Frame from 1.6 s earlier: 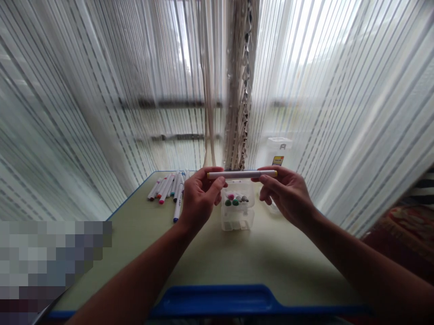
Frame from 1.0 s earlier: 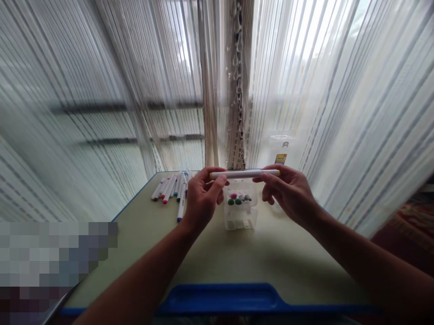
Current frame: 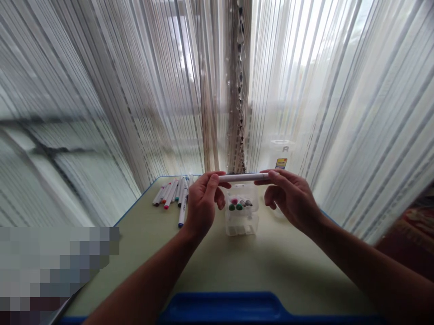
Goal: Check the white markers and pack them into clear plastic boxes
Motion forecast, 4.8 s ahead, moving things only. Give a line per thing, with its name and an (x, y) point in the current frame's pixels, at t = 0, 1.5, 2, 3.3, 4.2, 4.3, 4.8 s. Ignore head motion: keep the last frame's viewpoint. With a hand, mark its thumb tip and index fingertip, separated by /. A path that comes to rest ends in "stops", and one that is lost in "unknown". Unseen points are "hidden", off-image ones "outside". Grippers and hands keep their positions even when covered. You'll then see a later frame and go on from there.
left hand: (220, 174)/(225, 175) (230, 179)/(227, 179) (234, 183)/(227, 185) (232, 181)/(229, 183) stops
right hand: (268, 172)/(262, 176) (265, 176)/(264, 176) (265, 176)/(264, 179) (263, 178)/(260, 180) stops

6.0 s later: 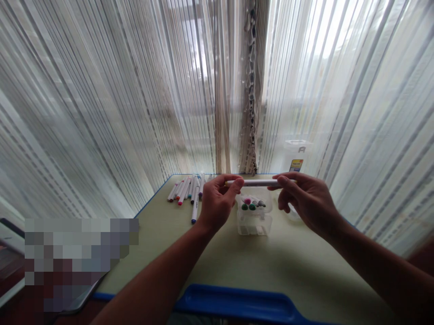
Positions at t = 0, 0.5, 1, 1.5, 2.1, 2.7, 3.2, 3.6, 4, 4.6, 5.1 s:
left hand: (246, 180)/(243, 182) (232, 173)/(239, 177) (244, 179)/(241, 178) (241, 176)/(241, 178) (230, 174)/(236, 174) (252, 187)/(247, 177) (259, 193)/(252, 180) (253, 185)/(248, 178) (252, 185)/(249, 179) (236, 178)/(235, 176) (233, 177)/(234, 174)
right hand: (277, 179)/(274, 181) (288, 171)/(274, 175) (286, 173)/(275, 179) (285, 173)/(275, 177) (289, 167)/(279, 172) (286, 166)/(282, 176) (284, 171)/(280, 177) (282, 173)/(280, 178) (286, 172)/(284, 174) (287, 193)/(296, 185) (290, 178)/(293, 175)

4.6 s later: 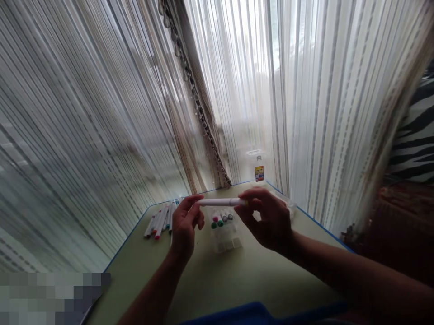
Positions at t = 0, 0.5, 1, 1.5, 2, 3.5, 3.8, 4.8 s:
left hand: (200, 203)/(202, 200) (198, 203)/(200, 199) (209, 209)/(210, 201) (212, 209)/(212, 202) (211, 209)/(211, 201) (207, 206)/(209, 199) stops
right hand: (237, 210)/(240, 203) (240, 195)/(243, 190) stops

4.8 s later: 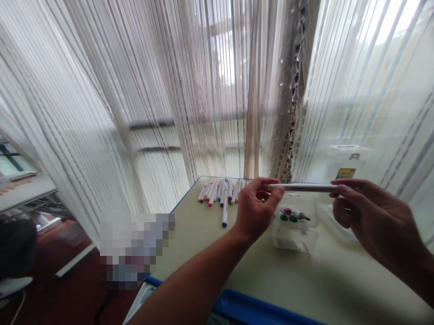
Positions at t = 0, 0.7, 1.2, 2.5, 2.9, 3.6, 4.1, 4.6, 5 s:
left hand: (285, 188)/(281, 186) (287, 189)/(281, 186) (286, 189)/(280, 185) (283, 187)/(272, 184) (282, 186)/(273, 186) (286, 189)/(280, 189) (282, 186)/(275, 186) (278, 185)/(272, 182) (271, 183)/(275, 180)
right hand: (334, 187)/(334, 184) (334, 186)/(332, 184) (333, 186)/(331, 185) (328, 192)/(325, 188) (330, 190)/(326, 188) (326, 195)/(318, 190) (328, 192)/(323, 190) (330, 190)/(322, 185) (338, 184)/(327, 182)

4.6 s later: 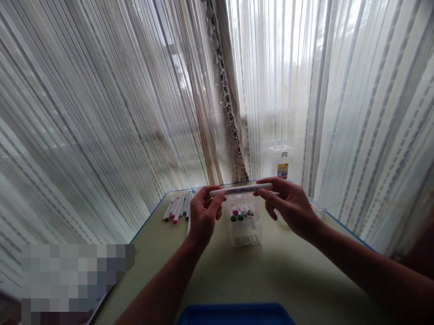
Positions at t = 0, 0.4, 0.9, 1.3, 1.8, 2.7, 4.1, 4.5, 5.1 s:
right hand: (257, 191)/(256, 186) (264, 184)/(260, 183) (264, 182)/(265, 191) (263, 183)/(263, 193) (262, 185)/(261, 191) (260, 189)/(257, 188) (261, 185)/(260, 185) (261, 191)/(260, 183) (262, 188)/(261, 185)

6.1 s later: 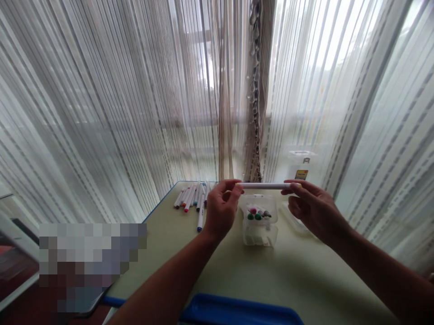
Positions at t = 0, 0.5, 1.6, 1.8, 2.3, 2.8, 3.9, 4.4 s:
left hand: (243, 185)/(243, 184) (240, 183)/(238, 186) (248, 186)/(244, 196) (246, 184)/(243, 194) (244, 187)/(244, 186) (245, 187)/(244, 186) (245, 188)/(242, 183) (245, 188)/(240, 183)
right hand: (289, 185)/(285, 184) (289, 187)/(284, 188) (288, 188)/(284, 195) (288, 186)/(285, 198) (290, 183)/(285, 197) (291, 183)/(285, 197) (291, 200)/(291, 193) (295, 184)/(285, 185)

